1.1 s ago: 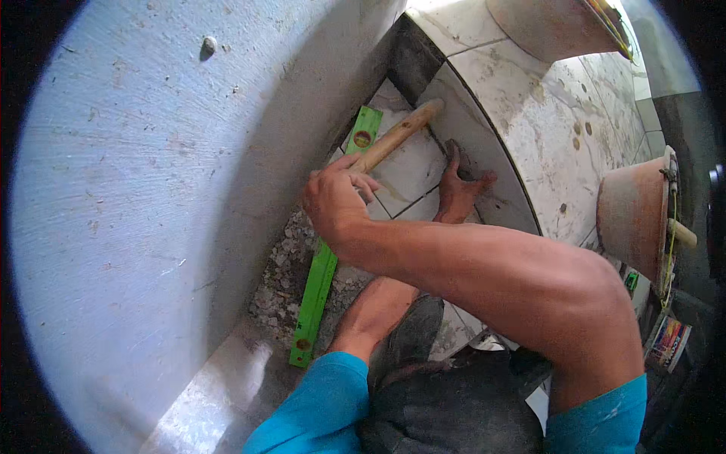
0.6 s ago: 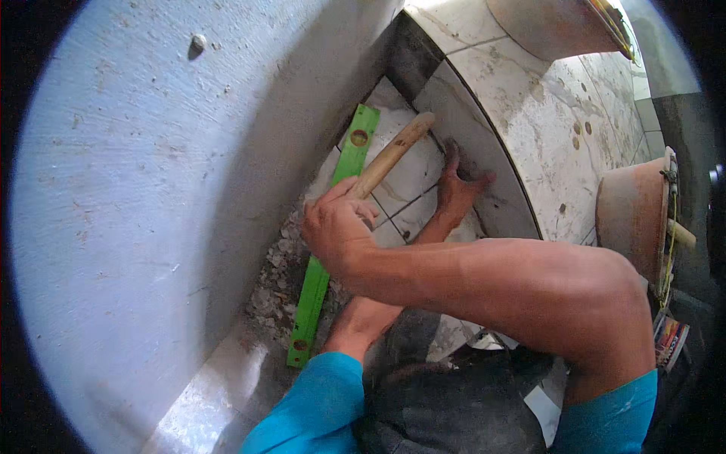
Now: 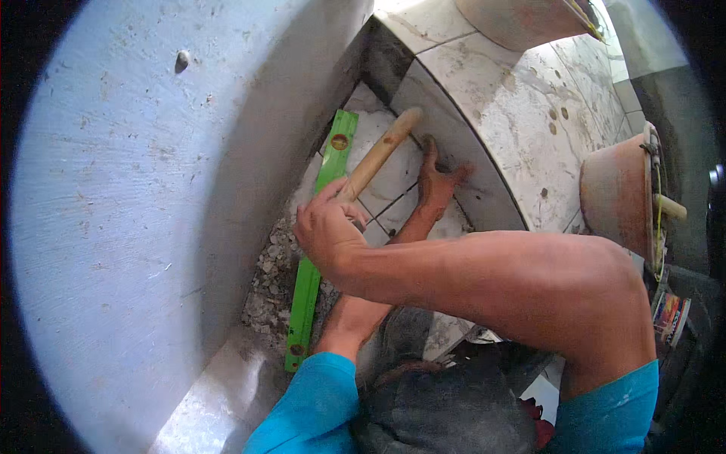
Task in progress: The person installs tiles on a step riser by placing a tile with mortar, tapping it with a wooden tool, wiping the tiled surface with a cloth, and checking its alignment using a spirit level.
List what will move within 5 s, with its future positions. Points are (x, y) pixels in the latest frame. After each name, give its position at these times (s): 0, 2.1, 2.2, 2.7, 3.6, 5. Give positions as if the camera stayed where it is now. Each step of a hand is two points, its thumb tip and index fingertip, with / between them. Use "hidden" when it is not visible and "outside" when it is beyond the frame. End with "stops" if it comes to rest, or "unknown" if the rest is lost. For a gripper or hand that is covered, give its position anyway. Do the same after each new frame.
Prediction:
wooden-handled hammer: (361, 179) (558, 361) (572, 365) (629, 318) (597, 284) (597, 284)
grey cut tile piece: hidden (602, 335) (602, 335) (602, 335) (602, 335) (644, 278)
left hand: (472, 167)/(428, 138) (416, 196)/(406, 182) (425, 210)/(428, 184) (444, 390)/(478, 304) (553, 388)/(564, 317) (562, 352)/(559, 300)
right hand: (333, 210)/(331, 192) (531, 372)/(526, 365) (555, 382)/(547, 375) (593, 335)/(607, 325) (550, 306)/(559, 293) (632, 291)/(628, 294)

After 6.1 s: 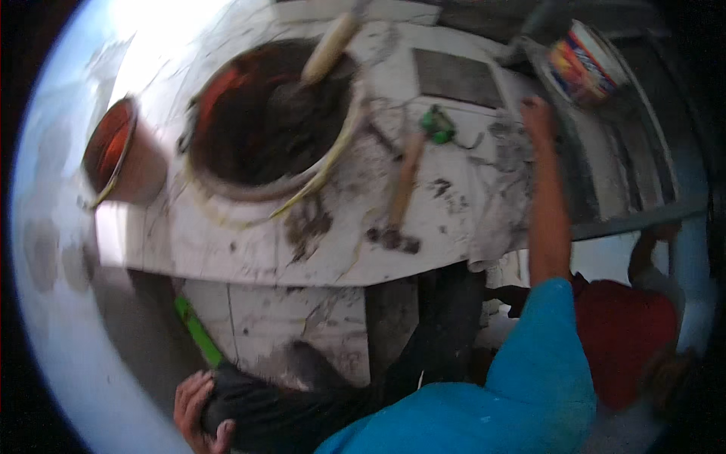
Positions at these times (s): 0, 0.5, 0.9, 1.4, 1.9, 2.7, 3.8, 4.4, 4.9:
dirty grey-white cloth: (503, 193) (564, 183) (290, 281) (246, 279) (296, 308) (347, 301) (280, 280) (342, 275) (346, 270)
left hand: (234, 421)/(211, 384) (227, 440)/(217, 401) outside/(224, 435) outside/(204, 448) outside/(201, 440) outside/(206, 450) (242, 279)/(208, 285) (284, 275)/(253, 273) (292, 280)/(259, 274)
right hand: (521, 108)/(526, 97) (600, 192)/(614, 163) (253, 327)/(221, 311) (199, 304)/(191, 295) (249, 300)/(238, 290) (306, 312)/(295, 298) (373, 325)/(366, 309) (500, 319)/(500, 315) (507, 317)/(507, 312)

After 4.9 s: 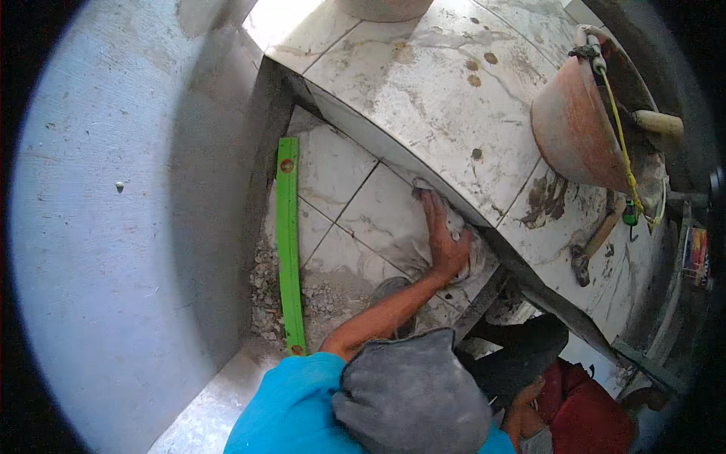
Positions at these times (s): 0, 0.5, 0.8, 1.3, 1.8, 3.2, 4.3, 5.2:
dirty grey-white cloth: (451, 236) (450, 229) (382, 173) (413, 197) (470, 260) (401, 204) (359, 202) (371, 211)
left hand: (454, 220)/(427, 189) (433, 203)/(404, 165) (371, 145)/(342, 106) (404, 179)/(373, 133) (492, 257)/(475, 224) (381, 155)/(352, 123) (340, 154)/(314, 129) (366, 160)/(345, 136)

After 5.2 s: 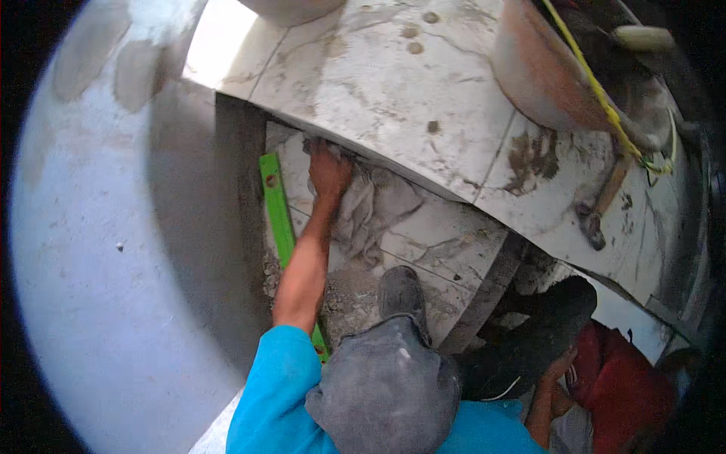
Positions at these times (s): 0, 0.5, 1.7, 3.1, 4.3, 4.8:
wooden-handled hammer: (606, 197) (606, 197) (624, 205) (353, 223) (376, 219) (351, 241)
dirty grey-white cloth: (365, 204) (411, 246) (323, 356) stops
left hand: (347, 155)/(322, 138) (453, 256)/(455, 238) (380, 163)/(372, 154) (466, 219)/(434, 183) (471, 223)/(436, 183) (433, 233)/(428, 217)
right hand: (564, 347)/(571, 344) (571, 342)/(572, 335) (621, 215)/(618, 202) (337, 264)/(336, 260) (354, 260)/(355, 256) (325, 283)/(328, 279)

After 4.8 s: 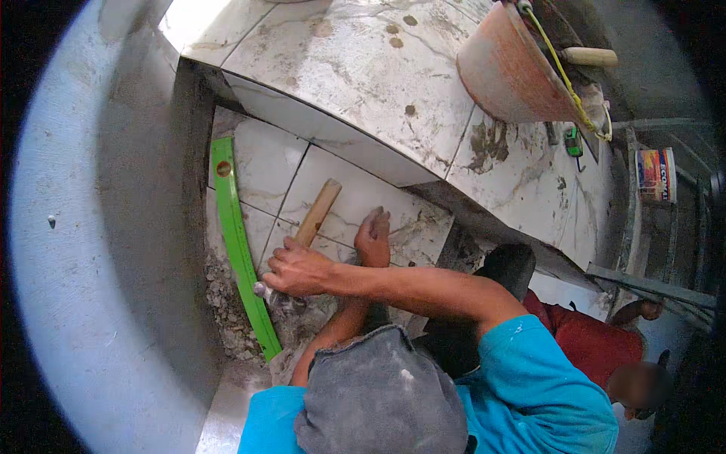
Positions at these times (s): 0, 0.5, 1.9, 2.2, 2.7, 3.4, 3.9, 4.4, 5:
wooden-handled hammer: (306, 233) (313, 228) (228, 170) (233, 166) (251, 199) (269, 192) (390, 245) (382, 236) (384, 236)
left hand: (384, 223)/(377, 208) (397, 217)/(387, 202) (361, 135)/(309, 132) (356, 134)/(308, 130) (365, 139)/(328, 143) (371, 146)/(332, 141) (248, 112)/(243, 109) (218, 71)/(219, 71) (225, 81)/(219, 73)
right hand: (280, 282)/(284, 277) (286, 278)/(290, 272) (220, 224)/(219, 219) (221, 214)/(223, 208) (237, 251)/(235, 245) (246, 234)/(242, 229) (381, 264)/(376, 239) (374, 247)/(388, 228) (371, 242)/(382, 232)

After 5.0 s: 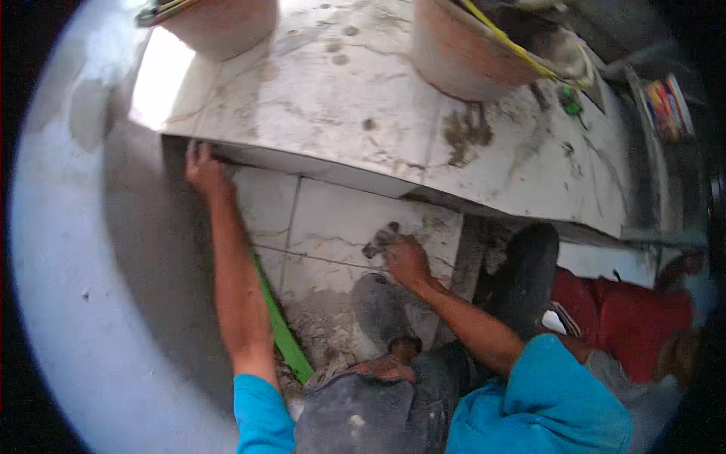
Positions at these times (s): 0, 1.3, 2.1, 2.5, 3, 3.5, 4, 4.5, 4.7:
wooden-handled hammer: (392, 250) (406, 269) (406, 269) (406, 269) (406, 269) (406, 269) (395, 255) (208, 241) (213, 230)
left hand: (205, 143)/(199, 135) (223, 153)/(225, 153) (227, 153)/(228, 151) (231, 150)/(232, 152) (211, 146)/(218, 148) (197, 144)/(209, 140) (217, 173)/(230, 174) (290, 157)/(273, 163) (289, 157)/(272, 164)
right hand: (383, 257)/(394, 245) (413, 201)/(411, 205) (417, 206)/(418, 205) (418, 207)/(417, 200) (436, 247)/(435, 233) (423, 261)/(426, 253) (392, 265)/(393, 240) (204, 300)/(200, 295) (217, 280)/(217, 276)

